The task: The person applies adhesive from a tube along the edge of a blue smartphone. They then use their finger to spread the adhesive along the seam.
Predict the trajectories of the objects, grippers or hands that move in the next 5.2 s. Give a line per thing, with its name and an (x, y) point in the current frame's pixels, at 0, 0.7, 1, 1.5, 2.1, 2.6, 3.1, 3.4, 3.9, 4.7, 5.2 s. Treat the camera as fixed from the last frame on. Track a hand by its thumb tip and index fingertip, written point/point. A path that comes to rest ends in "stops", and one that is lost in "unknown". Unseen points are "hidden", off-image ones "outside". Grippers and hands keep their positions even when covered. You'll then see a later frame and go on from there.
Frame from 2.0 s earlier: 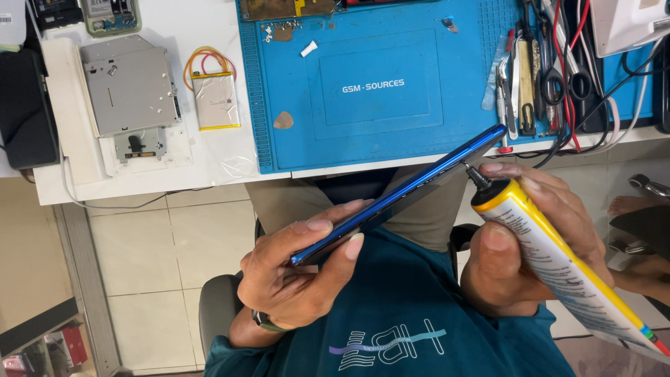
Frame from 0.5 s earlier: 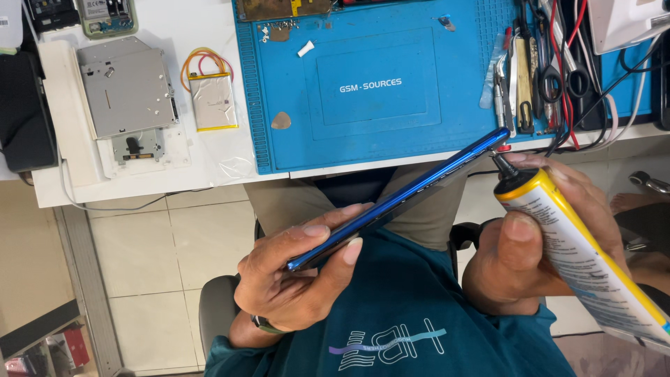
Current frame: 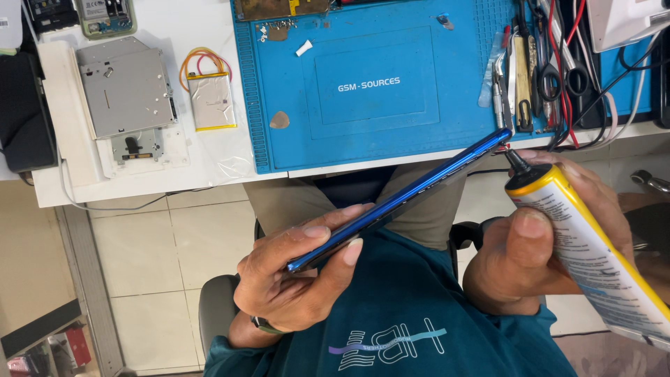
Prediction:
blue smartphone: (399, 200) (407, 187) (407, 226) (401, 208) (402, 208) (401, 209) (404, 211) stops
yellow T-7000 adhesive tube: (586, 251) (562, 172) (490, 207) (513, 253) (518, 249) (509, 257) (515, 263) (516, 268) (525, 266) stops
left hand: (358, 247)/(324, 234) (363, 230)/(319, 212) (394, 257)/(392, 185) (394, 233)/(386, 179) (395, 233)/(392, 183) (396, 235)/(393, 184) (394, 235)/(395, 190) (399, 236)/(396, 192) (399, 237)/(394, 192) (397, 237)/(392, 195) (397, 237)/(390, 197)
right hand: (534, 214)/(578, 190) (506, 158)/(578, 93) (428, 192)/(452, 152) (464, 244)/(462, 191) (456, 238)/(464, 188) (442, 242)/(447, 195) (455, 247)/(465, 194) (454, 248)/(458, 202) (460, 246)/(469, 198) stops

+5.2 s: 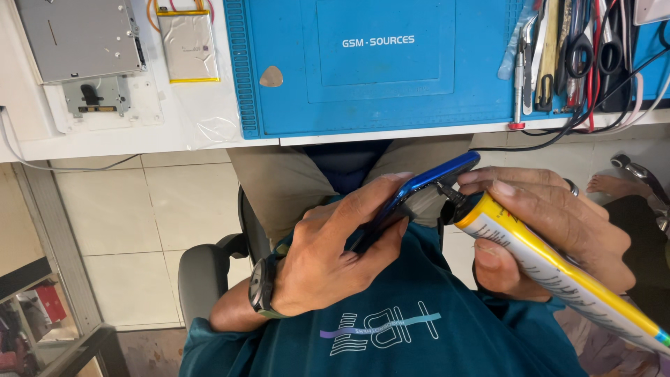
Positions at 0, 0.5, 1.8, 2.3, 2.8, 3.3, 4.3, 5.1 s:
blue smartphone: (412, 199) (413, 198) (423, 210) (423, 213) (423, 213) (422, 215) (421, 216) (412, 205)
yellow T-7000 adhesive tube: (555, 270) (548, 274) (586, 271) (577, 280) (586, 273) (587, 275) (597, 276) (615, 270)
left hand: (401, 223)/(399, 178) (401, 223)/(400, 180) (402, 238)/(387, 187) (404, 241)/(393, 189) (403, 240)/(387, 188) (401, 242)/(385, 191) (399, 243)/(381, 193) (397, 232)/(360, 166)
right hand: (478, 240)/(495, 184) (469, 245)/(489, 188) (526, 274)/(538, 198) (544, 280)/(533, 202) (533, 261)/(544, 196) (540, 273)/(550, 198) (554, 276)/(564, 206) (622, 293)/(602, 225)

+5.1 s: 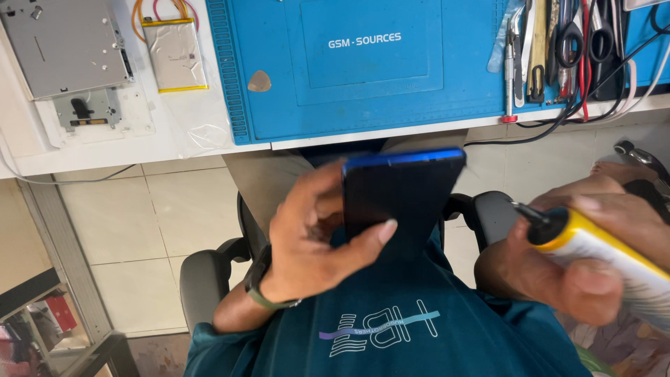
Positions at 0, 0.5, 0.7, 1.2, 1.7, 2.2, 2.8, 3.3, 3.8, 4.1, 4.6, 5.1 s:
blue smartphone: (398, 204) (362, 75) (358, 69) (364, 63) (364, 63) (364, 63) (364, 63) (364, 63) (364, 63) (364, 63) (369, 68) (374, 74)
yellow T-7000 adhesive tube: (607, 262) (613, 188) (616, 162) (621, 101) (612, 114) (618, 145) (558, 173) (535, 111) outside outside (579, 4) (579, 4)
small white tube cap: hidden hidden outside outside (422, 138) (422, 157) (420, 156) (425, 116) (489, 87) (523, 72) (517, 73) (517, 73)
left hand: (387, 231)/(347, 168) (324, 40)/(324, 28) (322, 25)/(337, 13) outside (429, 142)/(418, 124) (423, 169)/(404, 155) (409, 159)/(413, 149) (412, 133)/(433, 112) (341, 67)/(300, 43) (378, 70)/(329, 23) (366, 70)/outside (360, 74)/outside
right hand: (614, 285)/(593, 216) outside/(644, 152) outside/(643, 125) (556, 75)/(576, 33) (542, 130)/(500, 84) (531, 157)/(500, 106) (430, 189)/(441, 132) (454, 122)/(449, 98) (510, 28)/(563, 71) (539, 32)/(573, 52) (406, 113)/(435, 81) (360, 109)/(428, 41)

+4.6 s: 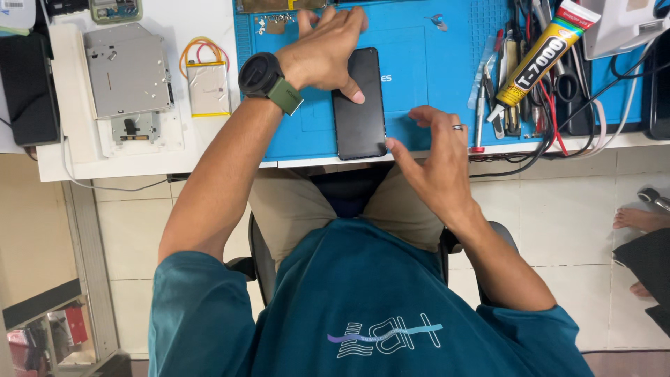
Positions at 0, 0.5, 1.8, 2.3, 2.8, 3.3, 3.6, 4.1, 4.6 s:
blue smartphone: (358, 105) (357, 108) (361, 142) (261, 176) (286, 171) (298, 167) (306, 163) (309, 155) (318, 150)
left hand: (362, 108)/(359, 38) (357, 111)/(356, 37) (338, 156)/(329, 123) (322, 190)/(303, 159) (340, 188)/(321, 166) (349, 192)/(330, 162) (343, 189)/(337, 162) (350, 182)/(330, 156) (354, 180)/(334, 154)
right hand: (389, 142)/(414, 117) (353, 139)/(407, 84) (443, 144)/(521, 94) (392, 213)/(447, 209) (365, 244)/(386, 230) (400, 260)/(423, 242) (363, 246)/(369, 236) (392, 247)/(414, 220) (403, 235)/(428, 210)

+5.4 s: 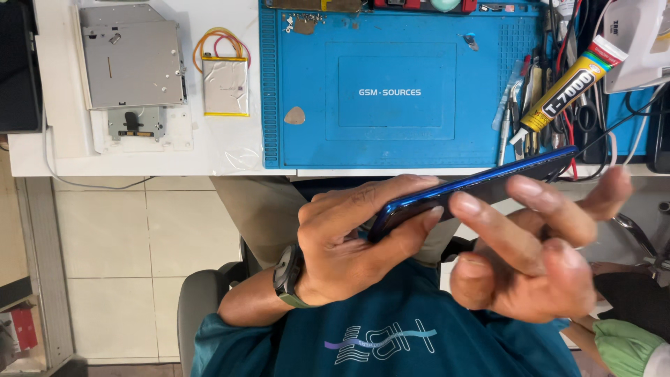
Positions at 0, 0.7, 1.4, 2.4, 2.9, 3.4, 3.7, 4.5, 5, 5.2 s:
blue smartphone: (474, 190) (479, 192) (481, 195) (479, 195) (474, 194) (463, 198) (457, 193) (450, 197) (427, 196) (409, 197)
left hand: (433, 211)/(422, 181) (433, 218)/(421, 185) (434, 224)/(422, 192) (427, 227)/(412, 193) (420, 228)/(404, 193) (412, 231)/(393, 200) (404, 228)/(384, 196) (399, 230)/(379, 198) (374, 227)/(348, 198) (357, 230)/(328, 198)
right hand: (475, 266)/(558, 246) (480, 265)/(515, 249) (492, 264)/(568, 244) (466, 263)/(519, 257) (473, 261)/(523, 248) (525, 268)/(577, 239) (493, 251)/(557, 245) (517, 217)/(568, 203) (481, 235)/(585, 235) (538, 213)/(658, 204)

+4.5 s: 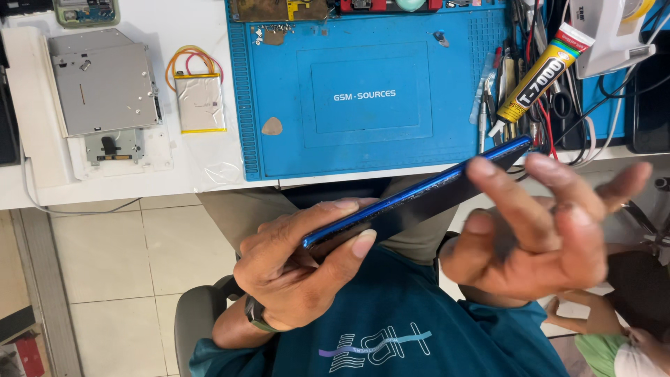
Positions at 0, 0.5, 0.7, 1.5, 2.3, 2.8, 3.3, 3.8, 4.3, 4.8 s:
blue smartphone: (417, 199) (396, 199) (379, 201) (391, 184) (375, 201) (369, 215) (376, 206) (377, 209) stops
left hand: (369, 235)/(346, 205) (347, 233)/(318, 207) (330, 237)/(299, 209) (328, 230)/(293, 208) (372, 226)/(357, 187) (369, 235)/(351, 194) (366, 237)/(340, 198) (360, 240)/(340, 209) (364, 240)/(338, 204) (364, 241)/(336, 212)
right hand: (487, 213)/(530, 196) (453, 234)/(542, 229) (506, 208)/(614, 192) (467, 166)/(582, 63) (392, 222)/(421, 196) (389, 238)/(410, 212) (390, 260)/(401, 255) (400, 268)/(404, 267) (430, 238)/(455, 247) (453, 258)/(483, 238)

